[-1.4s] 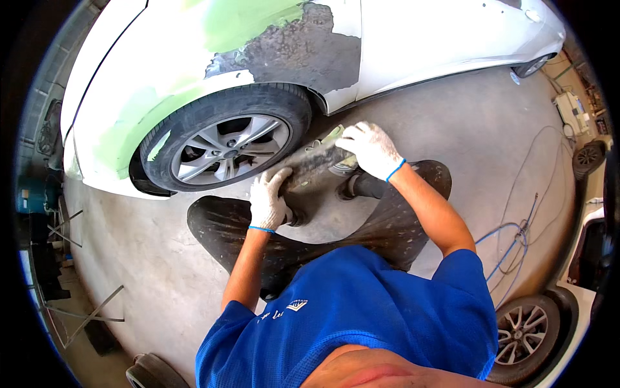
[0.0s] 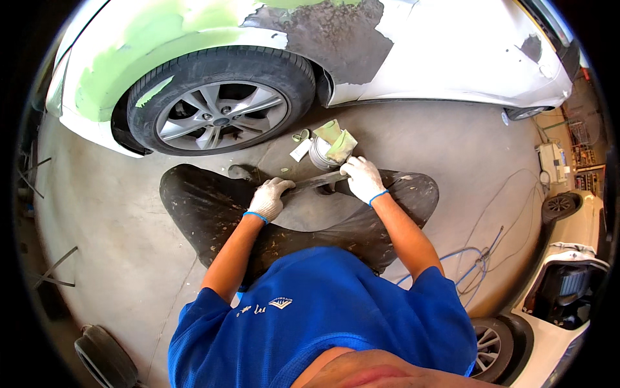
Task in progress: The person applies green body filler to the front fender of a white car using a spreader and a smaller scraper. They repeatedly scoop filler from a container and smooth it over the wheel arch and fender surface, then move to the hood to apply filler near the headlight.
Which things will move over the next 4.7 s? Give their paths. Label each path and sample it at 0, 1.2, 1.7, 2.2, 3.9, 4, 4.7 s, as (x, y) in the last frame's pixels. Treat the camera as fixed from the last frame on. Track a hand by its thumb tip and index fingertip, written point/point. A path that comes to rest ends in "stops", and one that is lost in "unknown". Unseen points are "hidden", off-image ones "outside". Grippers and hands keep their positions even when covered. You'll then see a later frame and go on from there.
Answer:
long metal filler spreader: (318, 180) (331, 25) (332, 20) (335, 20) (195, 181) (194, 176) (223, 171)
small rectangular scraper: (341, 146) (341, 146) (341, 146) (341, 146) (352, 149) (360, 147) (323, 154)
left hand: (278, 197)/(293, 186) (270, 43)/(313, 17) (270, 34)/(312, 10) (274, 33)/(316, 9) (204, 179)/(202, 177) (206, 177)/(204, 175) (240, 175)/(240, 165)

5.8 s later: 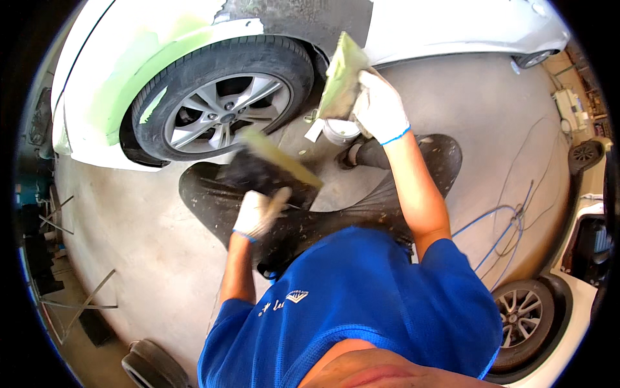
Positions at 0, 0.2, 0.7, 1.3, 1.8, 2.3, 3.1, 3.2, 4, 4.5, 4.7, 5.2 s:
long metal filler spreader: (271, 175) (217, 185) (220, 182) (205, 187) (208, 185) (206, 186) (207, 186) (207, 188) (210, 184) (206, 167) (253, 116) (269, 125)
small rectangular scraper: (342, 78) (352, 35) (307, 8) outside outside outside outside outside outside (364, 32) (383, 47) (392, 53)
left hand: (286, 192)/(282, 184) (235, 197)/(236, 192) (233, 195)/(232, 188) (200, 203)/(198, 196) (201, 200)/(198, 195) (201, 202)/(198, 195) (201, 202)/(196, 195) (201, 204)/(196, 196) (201, 198)/(200, 196) (207, 177)/(210, 183) (251, 133)/(252, 139) (264, 134)/(263, 137)
right hand: (356, 76)/(348, 68) (366, 46)/(359, 36) (317, 24)/(301, 14) outside outside outside (344, 8)/outside outside (370, 6)/outside (380, 44)/(366, 27) (400, 61)/(391, 45) (406, 64)/(398, 53)

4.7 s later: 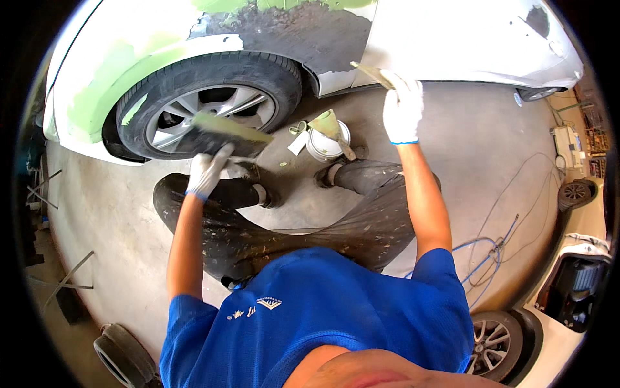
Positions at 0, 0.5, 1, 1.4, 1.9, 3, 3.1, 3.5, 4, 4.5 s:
long metal filler spreader: (225, 137) (252, 134) (248, 136) stops
small rectangular scraper: (374, 75) (386, 80) (385, 77) (384, 81) (396, 94) (267, 51) (266, 41) (276, 35) (328, 13) (341, 29)
triangular putty knife with handle: (331, 131) (331, 131) (331, 131) (327, 128) (325, 149) (278, 162) (279, 162) (284, 156) (291, 164) (293, 166)
left hand: (228, 147)/(229, 152) (248, 141)/(246, 144) (245, 153)/(240, 156) (350, 156)/(342, 140) (310, 178)/(305, 154) (283, 187)/(281, 161) (283, 187)/(282, 162) (285, 188)/(285, 163) (285, 191)/(286, 168) (281, 194)/(283, 172)
right hand: (392, 90)/(384, 72) (399, 92)/(393, 79) (400, 90)/(395, 77) (398, 92)/(392, 81) (402, 100)/(399, 92) (281, 62)/(257, 49) (282, 53)/(256, 39) (293, 42)/(268, 27) (335, 30)/(320, 9) (340, 43)/(333, 24)

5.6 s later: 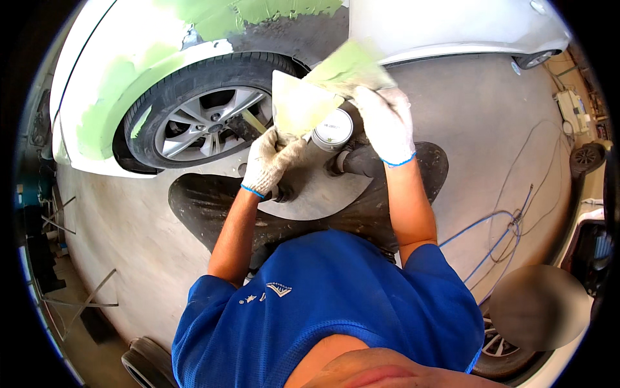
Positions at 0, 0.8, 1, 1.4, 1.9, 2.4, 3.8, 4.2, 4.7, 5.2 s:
small rectangular scraper: (351, 72) (333, 39) (325, 2) (329, 4) (285, 32) (259, 48) (240, 55) (305, 14) (298, 29) (300, 47)
triangular putty knife with handle: (298, 109) (291, 155) (296, 162) (303, 169) (309, 167) (310, 169) (315, 168) (313, 170) (308, 174) (303, 178)
left hand: (301, 142)/(291, 140) (289, 180)/(284, 160) (293, 187)/(289, 169) (296, 191)/(295, 175) (299, 193)/(297, 178) (298, 193)/(299, 180) (300, 195)/(302, 180) (300, 193)/(302, 179) (298, 194)/(298, 181) (295, 197)/(294, 184)
right hand: (360, 93)/(349, 81) (348, 50)/(343, 38) (325, 25)/(328, 3) (320, 28)/(332, 3) (293, 50)/(299, 23) (284, 56)/(259, 36) (256, 58)/(232, 49) (309, 22)/(292, 10) (300, 41)/(282, 29) (314, 52)/(302, 37)

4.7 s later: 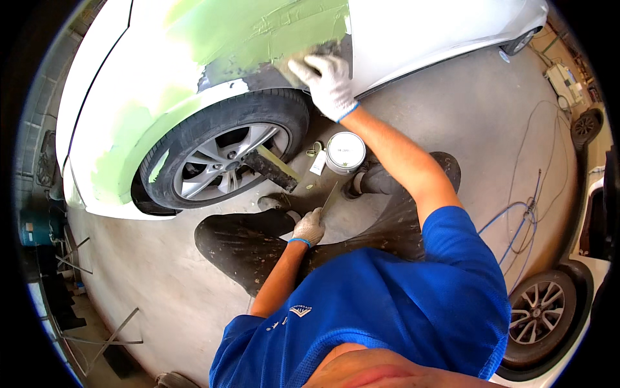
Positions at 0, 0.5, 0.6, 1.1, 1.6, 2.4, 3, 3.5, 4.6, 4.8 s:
small rectangular scraper: (305, 63) (310, 80) (335, 62) (340, 32) (281, 76) (296, 83) (348, 101) (333, 166) (378, 126) (376, 133)
triangular putty knife with handle: (328, 201) (325, 205) (326, 206) (327, 203) (329, 203) (332, 200) (312, 138) (317, 145) (344, 146) (353, 141)
left hand: (322, 221)/(320, 208) (319, 225)/(316, 212) (319, 227)/(316, 215) (319, 226)/(318, 214) (322, 226)/(321, 213) (322, 224)/(322, 212) (323, 173)/(315, 162) (308, 174)/(305, 147) (347, 165)/(344, 166) (351, 163)/(342, 155)
right hand: (308, 74)/(291, 65) (322, 83)/(310, 71) (341, 73)/(338, 53) (335, 52)/(349, 28) (289, 89)/(284, 66) (304, 102)/(294, 81) (363, 118)/(352, 101) (340, 145)/(327, 136) (383, 119)/(379, 118) (380, 128)/(377, 127)

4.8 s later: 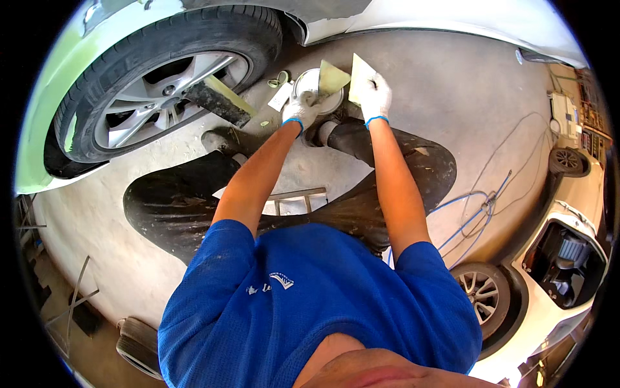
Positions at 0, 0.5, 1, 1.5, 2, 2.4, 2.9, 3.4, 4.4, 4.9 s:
long metal filler spreader: (221, 101) (202, 115) (212, 106) (262, 66) outside outside outside outside hidden outside
small rectangular scraper: (361, 80) (315, 80) (339, 92) stops
left hand: (322, 108)/(312, 95) (202, 116)/(193, 116) (279, 125)/(275, 113) (207, 104)/(234, 55) unknown
right hand: (368, 76)/(365, 73) (303, 100)/(299, 92) (283, 128)/(281, 114) (357, 37)/(336, 7) outside outside outside outside unknown

